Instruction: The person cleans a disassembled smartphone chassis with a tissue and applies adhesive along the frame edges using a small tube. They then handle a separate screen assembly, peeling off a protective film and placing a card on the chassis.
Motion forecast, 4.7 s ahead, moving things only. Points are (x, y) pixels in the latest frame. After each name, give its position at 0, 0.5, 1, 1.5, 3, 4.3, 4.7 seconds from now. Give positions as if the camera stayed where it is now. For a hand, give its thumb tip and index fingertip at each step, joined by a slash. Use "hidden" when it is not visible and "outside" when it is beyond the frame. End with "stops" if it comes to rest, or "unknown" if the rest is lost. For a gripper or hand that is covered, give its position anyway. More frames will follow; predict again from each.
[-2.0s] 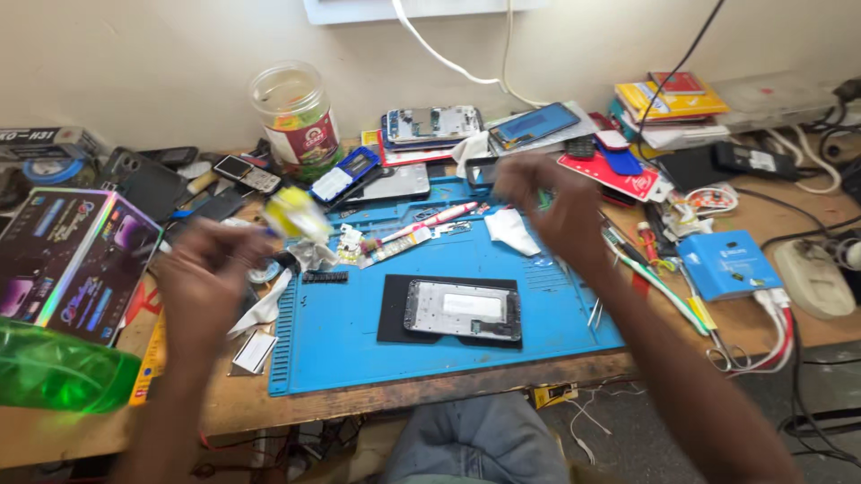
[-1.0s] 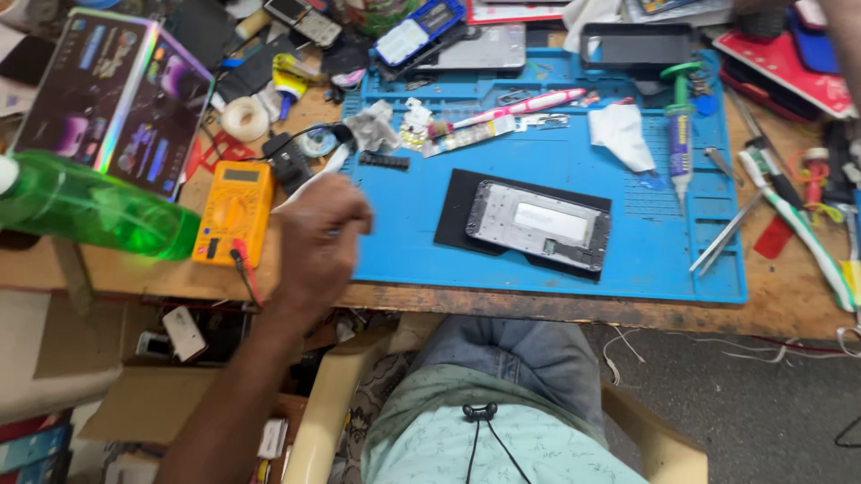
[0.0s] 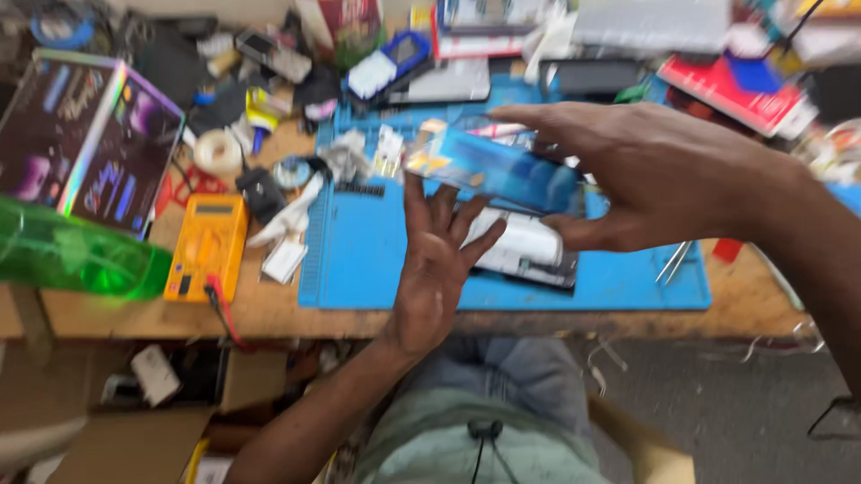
phone screen assembly: (498, 171) (308, 311) (295, 315) (344, 294) (359, 240) (450, 263) (470, 286)
blue protective film: (500, 171) (310, 313) (296, 318) (345, 296) (361, 242) (450, 266) (473, 293)
smartphone chassis: (522, 247) (522, 247) (497, 241) (546, 223) (485, 223) hidden hidden
black foam pad: (518, 262) (518, 262) (478, 241) (543, 210) (497, 245) hidden hidden
left hand: (432, 250)/(425, 165) (225, 340)/(301, 252) (222, 339)/(293, 267) (284, 298)/(365, 250) (303, 206)/(373, 193) (386, 215)/(471, 208) (396, 222)/(477, 205)
right hand: (561, 232)/(508, 107) (458, 191)/(440, 189) (431, 193)/(437, 195) (567, 153)/(552, 136) (529, 260)/(517, 175) (495, 255)/(483, 234) (467, 257)/(448, 236)

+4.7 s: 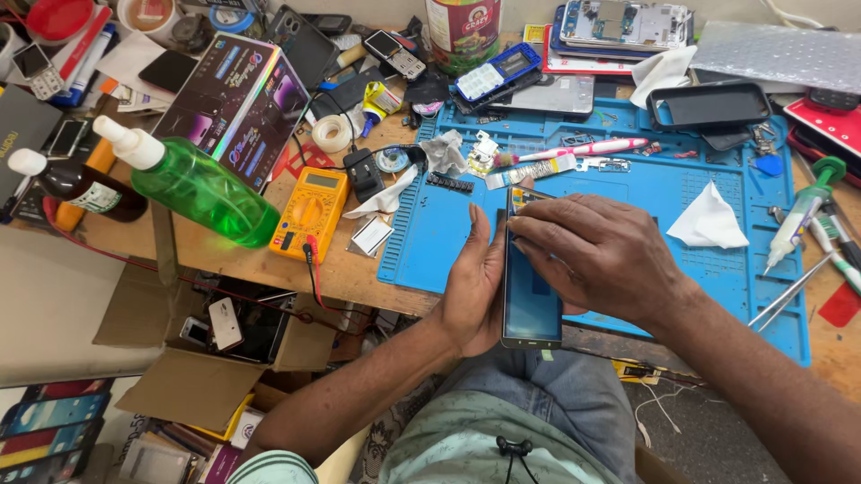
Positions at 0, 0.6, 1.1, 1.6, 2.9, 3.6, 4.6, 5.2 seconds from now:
phone screen assembly: (531, 276) (524, 291) (529, 292) (491, 228) (429, 244) (439, 248) (420, 252) (428, 262)
blue protective film: (533, 282) (523, 294) (531, 296) (488, 235) (418, 247) (430, 251) (409, 257) (418, 262)
left hand: (471, 210)/(548, 209) (469, 217)/(545, 211) (474, 217)/(570, 227) (416, 193)/(513, 171) (378, 238)/(442, 193) (361, 257)/(439, 199) (353, 274)/(409, 198) (446, 301)/(417, 200)
right hand: (531, 252)/(519, 228) (531, 247)/(508, 220) (561, 227)/(537, 210) (555, 282)/(552, 252) (473, 303)/(465, 287) (450, 317)/(437, 299) (445, 312)/(445, 299) (476, 281)/(478, 271)

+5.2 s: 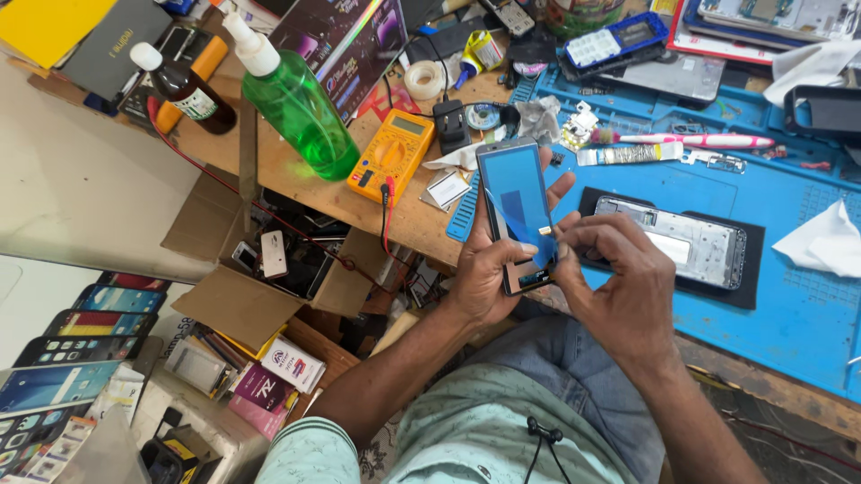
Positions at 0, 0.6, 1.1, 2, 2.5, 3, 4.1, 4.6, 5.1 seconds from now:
phone screen assembly: (518, 215) (525, 224) (519, 218) (517, 213) (518, 211) (574, 206) (594, 202) (621, 183) (606, 218)
blue protective film: (519, 208) (548, 214) (563, 207) (619, 223) outside stops
left hand: (530, 258)/(519, 150) (533, 265)/(524, 163) (517, 217)/(509, 159) (522, 209)/(498, 138) (467, 179)/(517, 136) (529, 177)/(588, 140) (546, 168)/(590, 116) (607, 222)/(602, 209) (585, 178)/(583, 176)
right hand: (564, 245)/(569, 235) (563, 200)/(567, 204) (575, 224)/(574, 229) (613, 241)/(616, 246) unknown

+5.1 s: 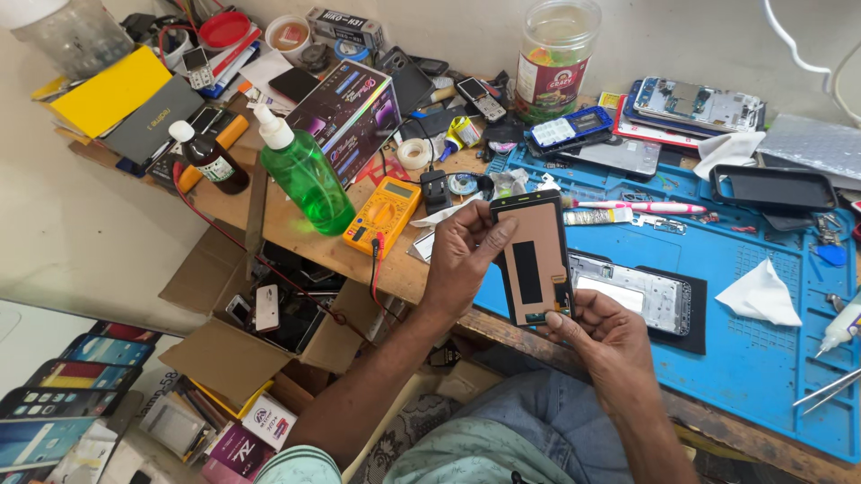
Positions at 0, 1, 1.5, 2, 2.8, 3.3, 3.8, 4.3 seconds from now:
phone screen assembly: (534, 258) (525, 221) (520, 221) (513, 220) (511, 217) (520, 204) (602, 220) (576, 181)
left hand: (510, 223)/(510, 223) (513, 225)/(517, 224) (511, 238)/(512, 228) (504, 239)/(507, 226) (505, 236)/(506, 222) (523, 230)/(511, 184) (580, 287)/(591, 195) (596, 202)/(610, 180)
right hand: (553, 320)/(551, 297) (551, 283)/(546, 262) (535, 301)/(544, 259) (573, 277)/(573, 248) (555, 265)/(554, 239) (564, 255)/(573, 238) (637, 257)/(632, 218) (629, 279)/(667, 203)

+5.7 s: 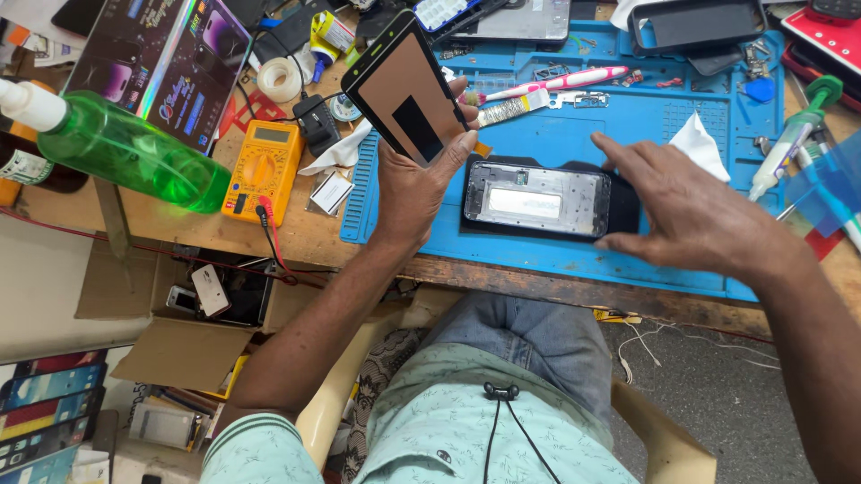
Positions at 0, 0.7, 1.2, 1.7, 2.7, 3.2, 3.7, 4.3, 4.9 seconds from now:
phone screen assembly: (408, 94) (557, 150) (598, 168) (609, 173) (598, 168) (598, 164) (595, 164) stops
smartphone chassis: (537, 199) (557, 223) (576, 231) (577, 235) (563, 231) (560, 230) (552, 229) stops
black foam pad: (552, 202) (589, 235) (608, 242) (608, 244) (588, 242) (584, 242) (577, 245) stops
left hand: (474, 139)/(467, 106) (529, 177)/(556, 125) (550, 190)/(594, 134) (561, 188)/(601, 136) (546, 184)/(583, 132) (548, 179)/(580, 128) (547, 178)/(579, 127) (536, 183)/(572, 131) (531, 181)/(572, 130)
right hand: (597, 253)/(602, 137) (601, 234)/(625, 151) (623, 235)/(650, 161) (628, 238)/(657, 165) (633, 217)/(622, 184) (600, 209)/(581, 190) (586, 212)/(564, 179) (594, 203)/(581, 181) (590, 204)/(577, 175)

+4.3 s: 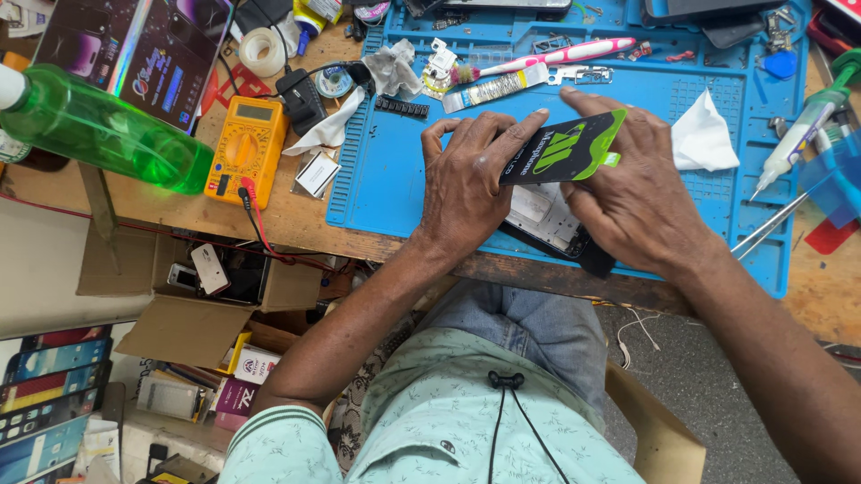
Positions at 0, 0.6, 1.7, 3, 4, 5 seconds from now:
left hand: (508, 168)/(543, 112) (503, 166)/(543, 111) (502, 156)/(531, 103) (497, 163)/(528, 111) (500, 166)/(522, 118) (494, 170)/(523, 121)
right hand: (565, 191)/(554, 168) (562, 192)/(550, 161) (547, 194)/(530, 160) (552, 184)/(536, 156) (538, 203)/(529, 186) (562, 190)/(541, 162)

